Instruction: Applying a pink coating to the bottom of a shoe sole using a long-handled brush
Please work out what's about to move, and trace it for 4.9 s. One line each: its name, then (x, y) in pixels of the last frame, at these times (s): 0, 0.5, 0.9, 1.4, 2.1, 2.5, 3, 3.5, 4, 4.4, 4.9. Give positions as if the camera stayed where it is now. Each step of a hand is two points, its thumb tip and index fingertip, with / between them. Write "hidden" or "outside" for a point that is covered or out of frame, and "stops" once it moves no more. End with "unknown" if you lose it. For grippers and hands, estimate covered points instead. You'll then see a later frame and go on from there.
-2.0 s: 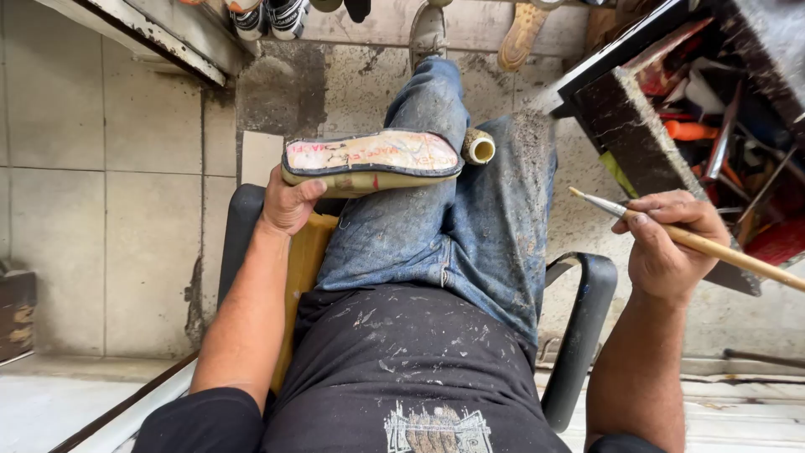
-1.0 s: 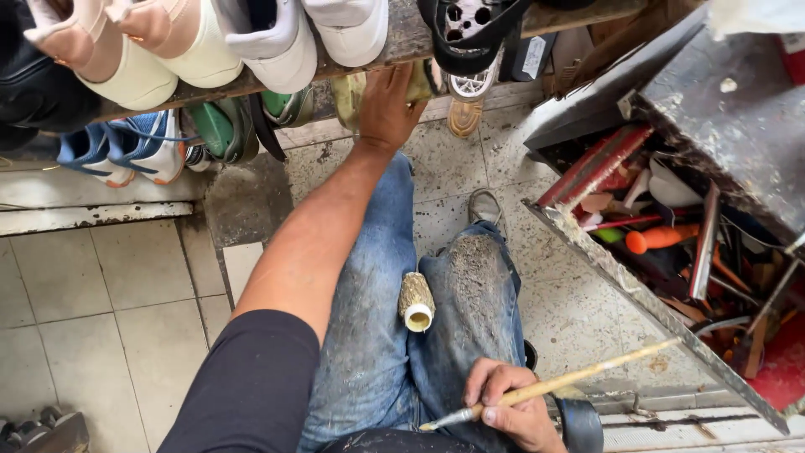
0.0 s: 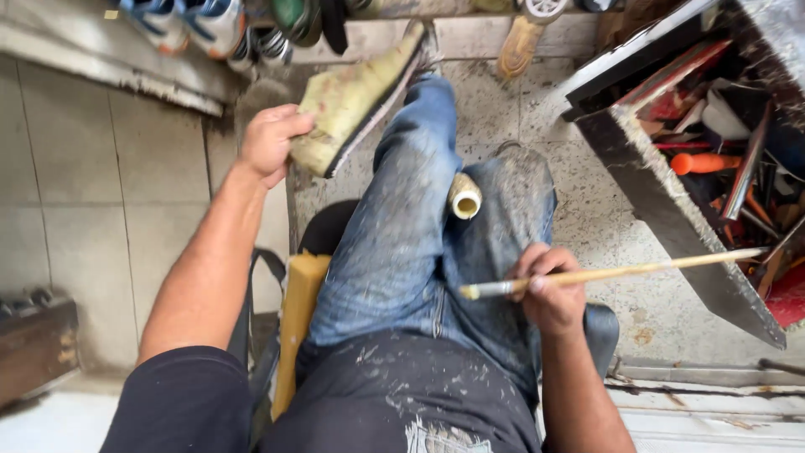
olive shoe with pink underside: (356, 106) (281, 261) (302, 255) (290, 259) (311, 293) (298, 307) (322, 309) (322, 311) (364, 310) (356, 322) (323, 321)
long wooden-handled brush: (611, 272) (595, 292) (536, 227) (572, 220) (454, 409) (461, 425) (460, 413) (479, 408) (494, 415) (499, 408) (494, 433)
left hand: (311, 117)/(313, 116) (334, 293)/(313, 232) (310, 283)/(306, 215) (214, 221)/(299, 181) (266, 244)/(316, 210) (269, 284)/(297, 215) (292, 264)/(333, 214) (292, 251)/(343, 221) (363, 223)/(386, 257) (372, 238)/(386, 279) (322, 231)/(357, 267)
right hand: (535, 284)/(541, 273) (498, 239)/(495, 239) (465, 218)/(467, 216) (547, 206)/(559, 220) (323, 298)/(348, 302) (322, 299)/(345, 311) (321, 318)/(348, 323) (337, 290)/(358, 303) (360, 331)/(384, 332) (375, 320)/(387, 335) (365, 310)/(385, 321)

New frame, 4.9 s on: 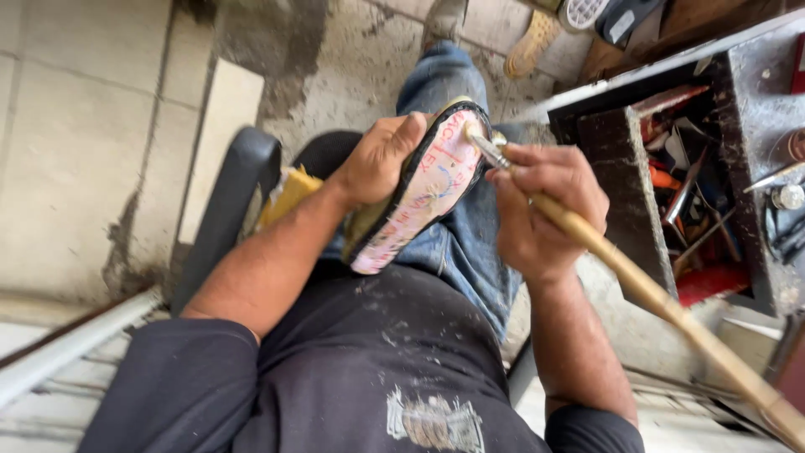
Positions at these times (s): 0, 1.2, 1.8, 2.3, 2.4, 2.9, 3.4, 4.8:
olive shoe with pink underside: (419, 187) (417, 157) (413, 160) (422, 161) (428, 165) (433, 166) (436, 150) (441, 194)
long wooden-handled brush: (623, 268) (586, 284) (578, 259) (584, 229) (597, 209) (594, 229) (602, 263) (627, 203)
left hand: (437, 103)/(442, 157) (415, 215)/(406, 103) (419, 217)/(410, 108) (420, 216)/(421, 101) (417, 213)/(421, 105) (420, 216)/(433, 106) (428, 203)/(426, 82) (426, 132)/(466, 151)
right hand: (502, 167)/(517, 181) (452, 211)/(466, 221) (452, 184)/(464, 197) (460, 195)/(478, 202) (482, 174)/(494, 174) (473, 184)/(486, 186) (483, 154)/(505, 173) (504, 149)/(515, 156)

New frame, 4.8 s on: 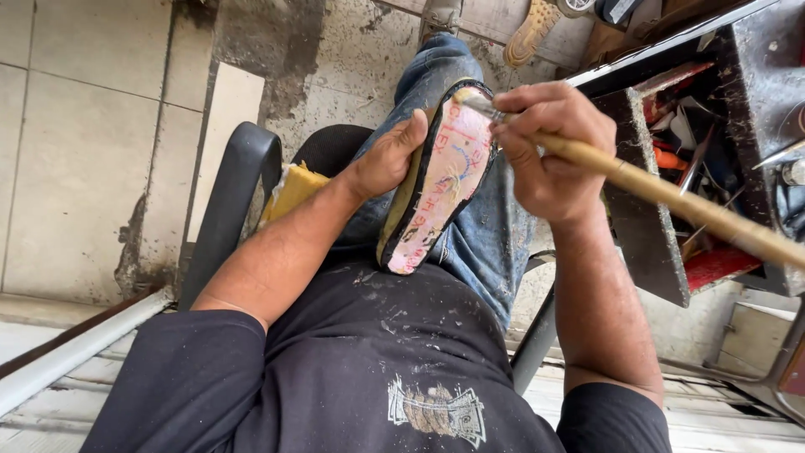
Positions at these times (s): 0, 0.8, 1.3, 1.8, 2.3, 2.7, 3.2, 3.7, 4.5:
olive shoe with pink underside: (439, 177) (404, 208) (402, 212) (402, 209) (403, 204) (393, 167) (386, 170) (406, 177) (409, 183)
long wooden-handled brush: (626, 174) (616, 245) (612, 242) (602, 213) (554, 258) (646, 182) (639, 156) (684, 171) (568, 100)
left hand: (421, 114)/(463, 133) (438, 134)/(430, 184) (440, 138)/(431, 185) (442, 141)/(432, 188) (431, 135)/(427, 186) (377, 98)/(404, 139) (367, 101)/(417, 126) (393, 109)/(424, 147) (400, 117)/(432, 143)
right hand: (499, 125)/(510, 132) (481, 177)/(495, 186) (478, 171)/(480, 183) (475, 183)/(481, 194) (456, 233)/(468, 240) (543, 154)/(528, 150) (542, 136)/(548, 138) (673, 169)/(689, 178) (483, 97)/(502, 100)

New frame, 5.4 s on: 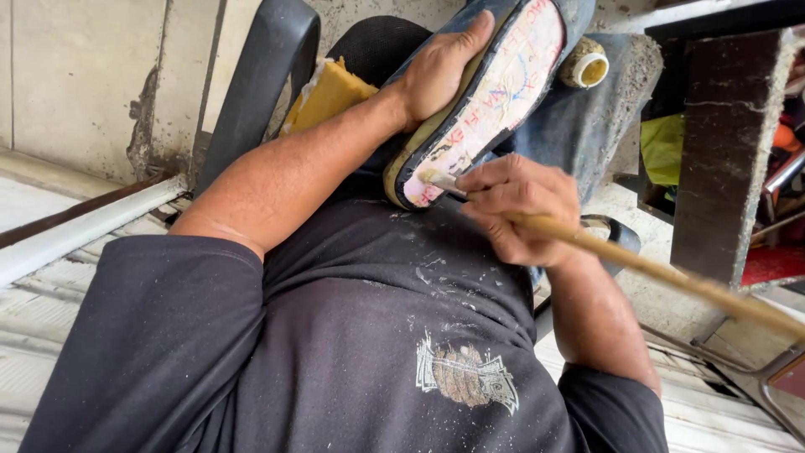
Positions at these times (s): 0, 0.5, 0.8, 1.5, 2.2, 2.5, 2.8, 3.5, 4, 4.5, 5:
olive shoe with pink underside: (479, 103) (474, 113) (476, 115) (477, 113) (477, 110) (476, 110) (476, 113) (475, 112) (478, 114) (477, 119) (479, 123)
long wooden-handled brush: (610, 253) (725, 66) (735, 31) (640, 165) (619, 180) (632, 173) (619, 243) (651, 164) (688, 110) (761, 45) (783, 30)
left hand: (488, 14)/(503, 69) (488, 20)/(508, 72) (495, 23)/(516, 70) (494, 25)/(485, 85) (493, 23)/(471, 84) (494, 22)/(475, 82) (494, 24)/(471, 82) (494, 22)/(501, 85) (500, 23)/(491, 87) (496, 32)/(511, 77) (497, 36)/(481, 86)
right hand: (468, 206)/(475, 206) (586, 49)/(619, 50) (601, 24)/(636, 23) (501, 154)/(522, 154) (511, 148)/(525, 163) (523, 129)/(540, 139) (500, 158)/(498, 174) (534, 127)/(545, 145) (569, 80)/(584, 95) (617, 37)/(643, 44) (648, 6)/(679, 6)

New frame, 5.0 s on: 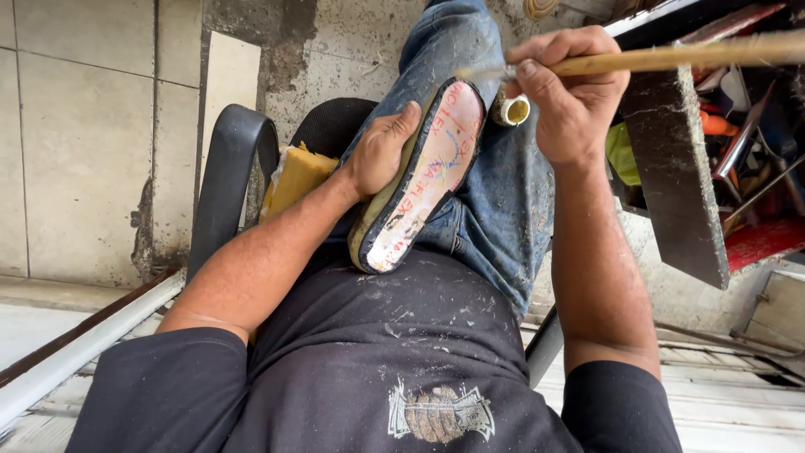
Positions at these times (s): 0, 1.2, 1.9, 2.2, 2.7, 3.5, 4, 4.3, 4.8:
olive shoe with pink underside: (420, 176) (419, 175) (419, 175) (419, 176) (416, 169) (393, 209) (393, 208) (393, 194) (417, 142)
long wooden-handled brush: (631, 60) (637, 73) (638, 100) (619, 123) (531, 243) (637, 140) (688, 139) (655, 153) (609, 208)
left hand: (415, 104)/(415, 145) (414, 103)/(415, 146) (413, 103)/(424, 145) (413, 103)/(430, 142) (403, 107)/(437, 133) (338, 205)/(400, 167) (360, 278)/(359, 198) (373, 240)/(340, 170) (405, 204)/(361, 125)
right hand: (521, 62)/(545, 58) (536, 61)/(551, 69) (532, 59)/(551, 69) (526, 96)/(531, 101) (417, 253)/(424, 252) (533, 107)/(544, 110) (589, 113)/(600, 115) (653, 132)/(640, 140) (516, 193)/(549, 179)

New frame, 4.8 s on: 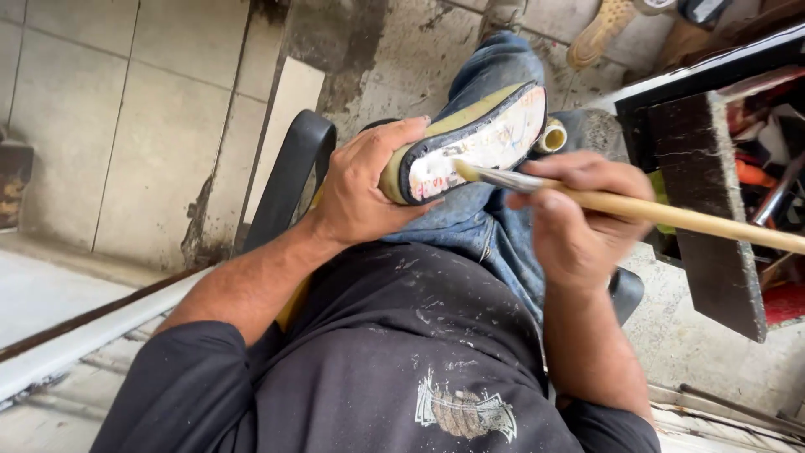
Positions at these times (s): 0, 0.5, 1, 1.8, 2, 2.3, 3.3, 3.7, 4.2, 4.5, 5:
olive shoe with pink underside: (465, 143) (492, 139) (483, 145) (464, 139) (458, 121) (469, 114) (478, 121) (479, 124) stops
long wooden-handled brush: (629, 208) (637, 204) (634, 175) (658, 140) (667, 114) (661, 122) (709, 49) (687, 59) (703, 42) (706, 22) (652, 23)
left hand: (447, 198)/(421, 124) (471, 194)/(443, 125) (463, 199)/(439, 118) (441, 170)/(428, 77) (418, 115)/(452, 45) (441, 72)/(481, 22) (511, 5)/(522, 42) (517, 8)/(526, 44) stops
right hand: (547, 191)/(577, 180) (535, 173)/(563, 170) (545, 179)/(568, 174) (538, 157)/(564, 150) (529, 107)/(554, 97) (515, 96)/(540, 91) (582, 42)/(605, 43) (541, 64)/(567, 55) (570, 42)/(601, 31) (579, 36)/(610, 24) (596, 25)/(624, 21)

